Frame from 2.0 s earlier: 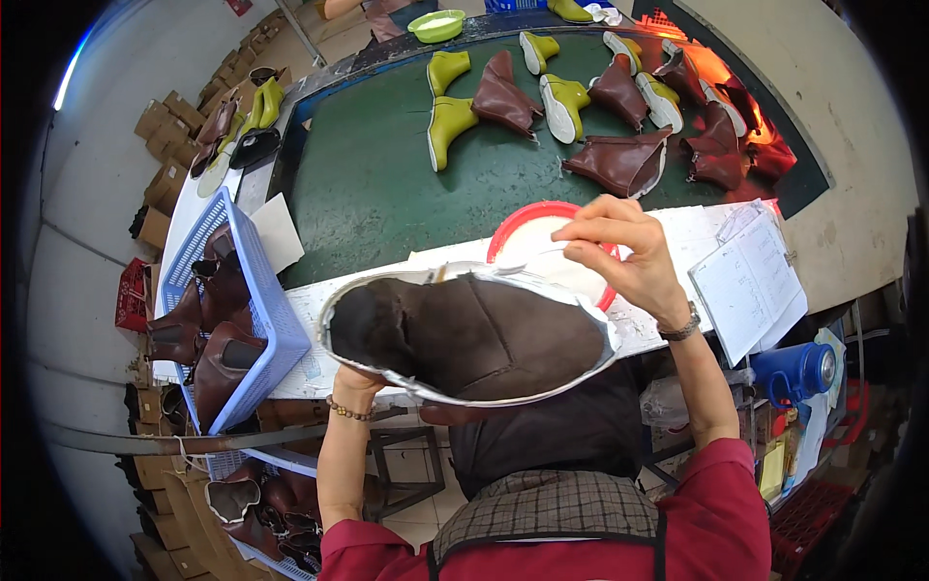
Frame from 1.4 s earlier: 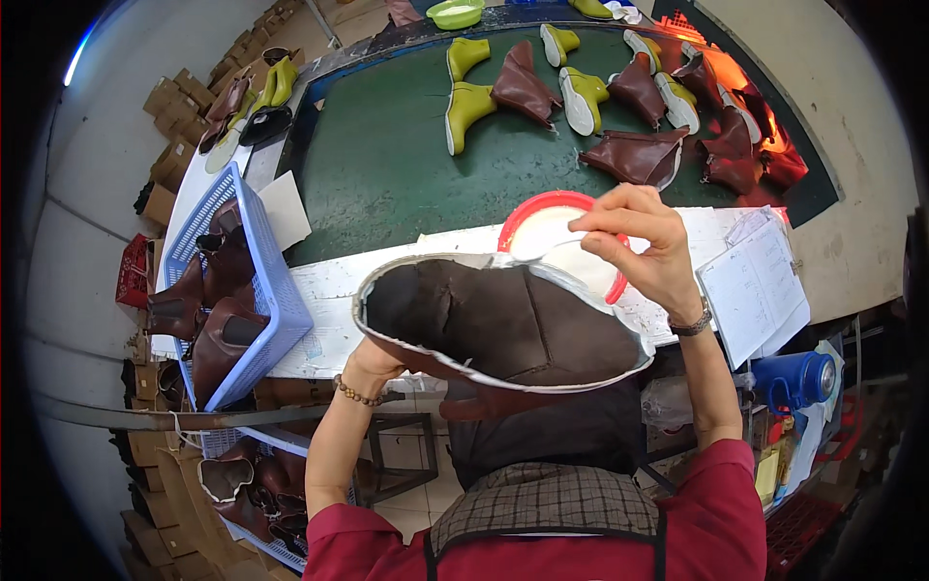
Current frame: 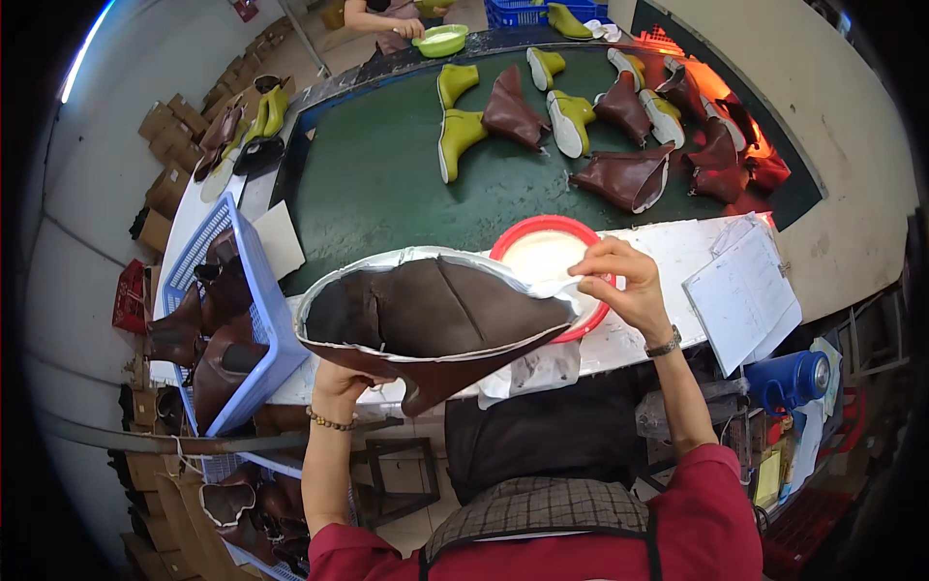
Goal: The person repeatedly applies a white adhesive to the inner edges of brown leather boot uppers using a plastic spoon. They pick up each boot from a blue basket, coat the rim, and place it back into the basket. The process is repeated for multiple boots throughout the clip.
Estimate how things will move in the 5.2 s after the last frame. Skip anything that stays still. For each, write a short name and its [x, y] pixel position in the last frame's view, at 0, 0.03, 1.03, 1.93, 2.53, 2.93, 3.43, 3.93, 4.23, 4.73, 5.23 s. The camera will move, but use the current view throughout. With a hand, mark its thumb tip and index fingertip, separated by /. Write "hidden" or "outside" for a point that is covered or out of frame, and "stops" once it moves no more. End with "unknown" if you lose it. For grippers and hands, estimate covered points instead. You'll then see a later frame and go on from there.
white plastic glue brush: [569, 282] [583, 278] [642, 232] [640, 228] [642, 227] [645, 222] [637, 228] [632, 228] [637, 226] [635, 228] [610, 278]
brown leather boot upper: [433, 322] [434, 316] [516, 190] stops
brown leather boot upper: [225, 370] [225, 370] [225, 370] [225, 370] [225, 370] [225, 370] [241, 351] [191, 324] [306, 329] [384, 325] [380, 337]
left hand: [368, 351]/[369, 303] [376, 350]/[376, 301] [510, 170]/[498, 81] outside outside outside/[518, 524] [223, 375]/[193, 357] [158, 370]/[147, 353] [284, 340]/[291, 339] [409, 322]/[341, 278] [365, 332]/[361, 314]
right hand: [579, 283]/[576, 270] [592, 275]/[588, 262] [639, 257]/[642, 248] [634, 253]/[638, 243] [639, 252]/[643, 242] [642, 248]/[644, 238] [631, 253]/[635, 243] [630, 253]/[633, 244] [636, 252]/[636, 245] [635, 251]/[634, 246] [627, 286]/[630, 281]

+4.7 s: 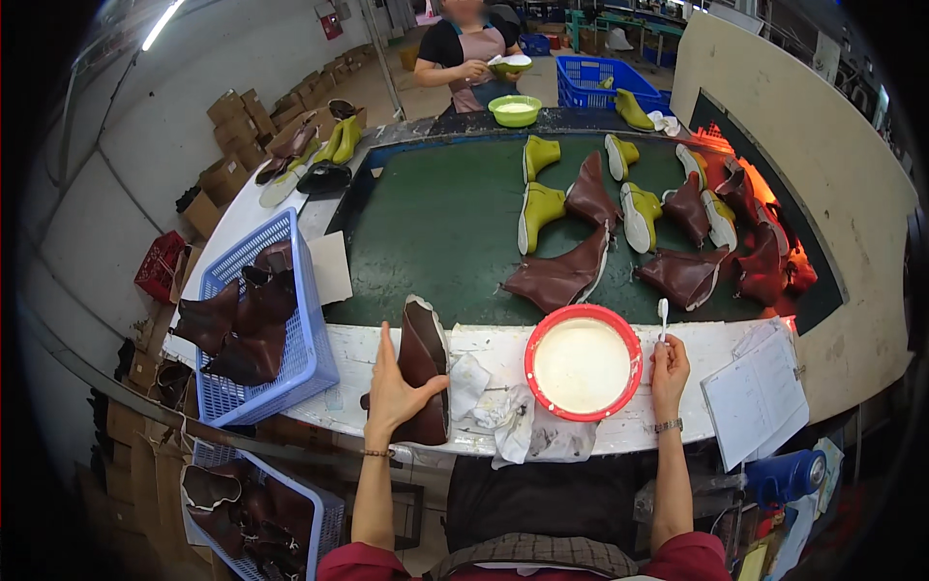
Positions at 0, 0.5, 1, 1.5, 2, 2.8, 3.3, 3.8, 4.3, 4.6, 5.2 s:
white plastic glue brush: [663, 322] [634, 367] [606, 370] [573, 382] [638, 375] [576, 375] [610, 329] [586, 387] [638, 364] [605, 351] [600, 347]
brown leather boot upper: [418, 375] [419, 385] [499, 441] [488, 382] [453, 357] [504, 339] [530, 343] [531, 288] [493, 342] [506, 391] [542, 408]
left hand: [442, 377]/[387, 323] [403, 378]/[402, 360] [491, 418]/[495, 409] [468, 369]/[468, 360] [447, 406]/[416, 332] [461, 410]/[470, 354] [489, 412]/[484, 361] [501, 344]/[494, 300] [432, 362]/[433, 347] [437, 401]/[439, 376] [478, 427]/[490, 411]
right hand: [660, 344]/[660, 339] [648, 376]/[651, 372] [626, 377]/[626, 366] [590, 387]/[592, 376] [650, 378]/[655, 374] [596, 385]/[599, 371] [625, 342]/[631, 327] [600, 395]/[602, 382] [650, 372]/[654, 366] [627, 357]/[630, 346] [623, 348]/[621, 335]

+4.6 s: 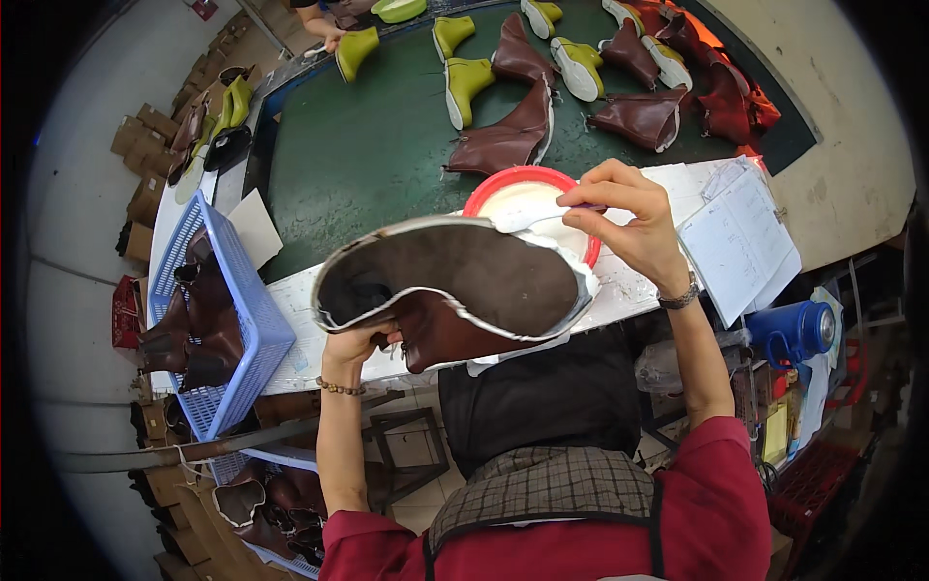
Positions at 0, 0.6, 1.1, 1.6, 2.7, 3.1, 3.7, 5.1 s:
white plastic glue brush: [549, 215] [539, 211] [473, 240] [637, 173] [623, 172] [620, 174] [619, 170] [533, 240]
brown leather boot upper: [453, 290] [492, 301] [537, 328] [382, 159] [413, 85] stops
brown leather boot upper: hidden hidden hidden hidden [283, 498] [299, 515] [323, 312] [440, 341]
left hand: [388, 324]/[381, 296] [436, 339]/[443, 317] [462, 363]/[495, 329] [394, 193]/[391, 195] [305, 496]/[280, 492] [287, 511]/[280, 525] [288, 360]/[289, 352] [419, 333]/[413, 323]
right hand: [578, 217]/[578, 203] [568, 207]/[561, 191] [510, 211]/[504, 195] [639, 197]/[634, 194] [626, 199]/[621, 194] [626, 199]/[620, 194] [628, 195]/[620, 191] [550, 246]/[549, 229]

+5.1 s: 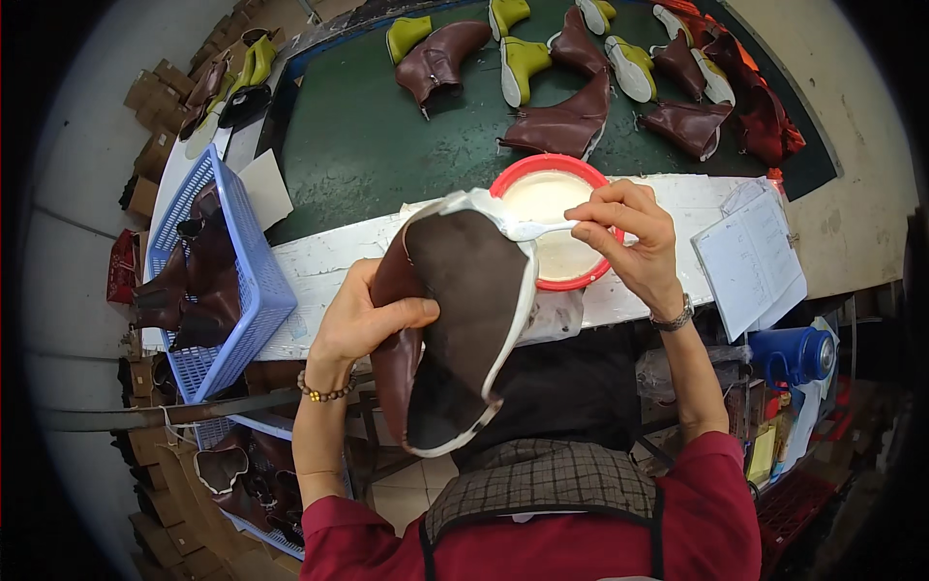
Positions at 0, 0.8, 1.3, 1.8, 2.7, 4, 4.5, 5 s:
white plastic glue brush: [557, 227] [606, 240] [615, 236] [585, 201] [551, 255] [555, 212] [518, 206] [586, 233]
brown leather boot upper: [453, 320] [378, 247] [375, 224] [489, 229] [452, 169] [511, 317] [519, 321] [433, 244]
left hand: [432, 309]/[426, 298] [401, 314]/[344, 238] [380, 298]/[358, 242] [471, 319]/[442, 261] [425, 243]/[415, 195] [436, 358]/[469, 306] [440, 344]/[471, 295] [385, 302]/[385, 262]
right hand: [575, 234]/[575, 217] [620, 244]/[628, 238] [632, 246]/[636, 239] [605, 214]/[608, 202] [583, 264]/[583, 256] [585, 207]/[581, 193] [545, 198]/[540, 182] [598, 234]/[596, 221]

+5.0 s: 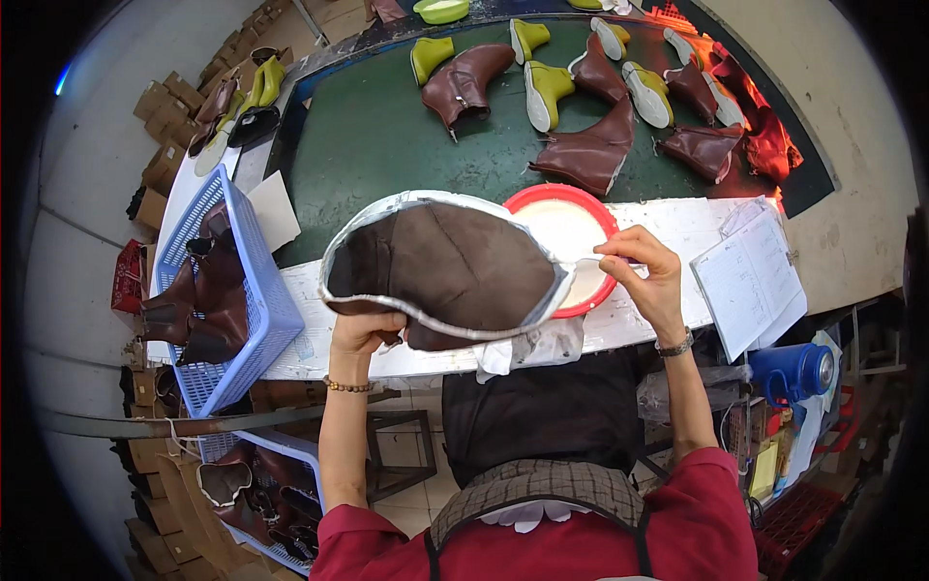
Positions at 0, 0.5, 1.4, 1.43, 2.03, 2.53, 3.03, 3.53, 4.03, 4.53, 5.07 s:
white plastic glue brush: [591, 261] [656, 213] [653, 210] [659, 214] [655, 210] [618, 260] [626, 252] [552, 241] [541, 248] [618, 256] [617, 250]
brown leather boot upper: [443, 272] [426, 155] [465, 146] stops
brown leather boot upper: hidden hidden [291, 483] [289, 477] [370, 318] [388, 303] [368, 297] [457, 351] [438, 262] [396, 267] [388, 252]
left hand: [395, 326]/[396, 286] [421, 195]/[404, 177] [294, 478]/[274, 473] [287, 479]/[267, 474] [335, 323]/[327, 297] [390, 269]/[334, 238] [369, 269]/[324, 239] [444, 327]/[440, 311] [419, 255]/[405, 228] [411, 334]/[353, 264] [380, 312]/[352, 282]
right hand: [603, 263]/[601, 250] [658, 234]/[655, 227] [657, 236]/[655, 230] [657, 237]/[656, 231] [656, 233]/[653, 227] [635, 265]/[638, 258] [645, 271]/[646, 264] [580, 237]/[578, 218] [565, 252]/[563, 235] [635, 264]/[639, 262] [632, 265]/[633, 256]

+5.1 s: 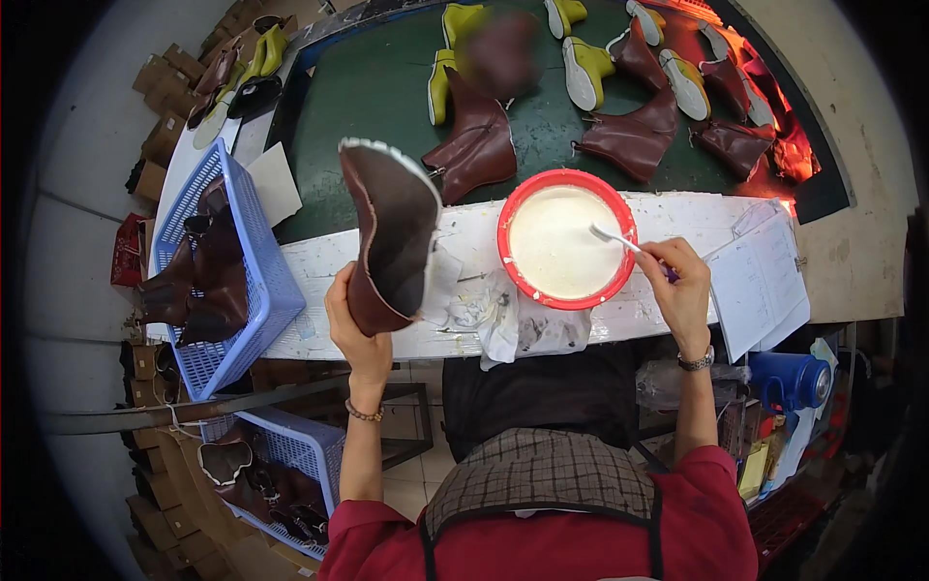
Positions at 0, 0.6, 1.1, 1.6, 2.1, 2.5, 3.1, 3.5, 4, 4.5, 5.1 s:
white plastic glue brush: [626, 243] [596, 176] [594, 210] [566, 306] [621, 254] [590, 234] [570, 218] [541, 239] [569, 232] [603, 263] [650, 199]
brown leather boot upper: [389, 235] [491, 257] [490, 208] [479, 186] [429, 235] [446, 279] [488, 300] [530, 329] [511, 310] [444, 275] [474, 262]
left hand: [381, 297]/[352, 267] [446, 321]/[409, 304] [480, 285]/[401, 245] [467, 247]/[419, 210] [368, 292]/[369, 274] [375, 316]/[372, 307] [415, 328]/[422, 311] [451, 347]/[467, 330] [429, 332]/[438, 312] [388, 318]/[388, 303] [431, 325]/[437, 310]
right hand: [640, 259]/[642, 250] [619, 197]/[624, 180] [614, 242]/[615, 229] [594, 311]/[596, 293] [638, 253]/[644, 248] [619, 242]/[623, 226] [597, 224]/[596, 203] [575, 236]/[574, 218] [591, 233]/[593, 214] [616, 262]/[618, 248] [627, 255]/[586, 193]

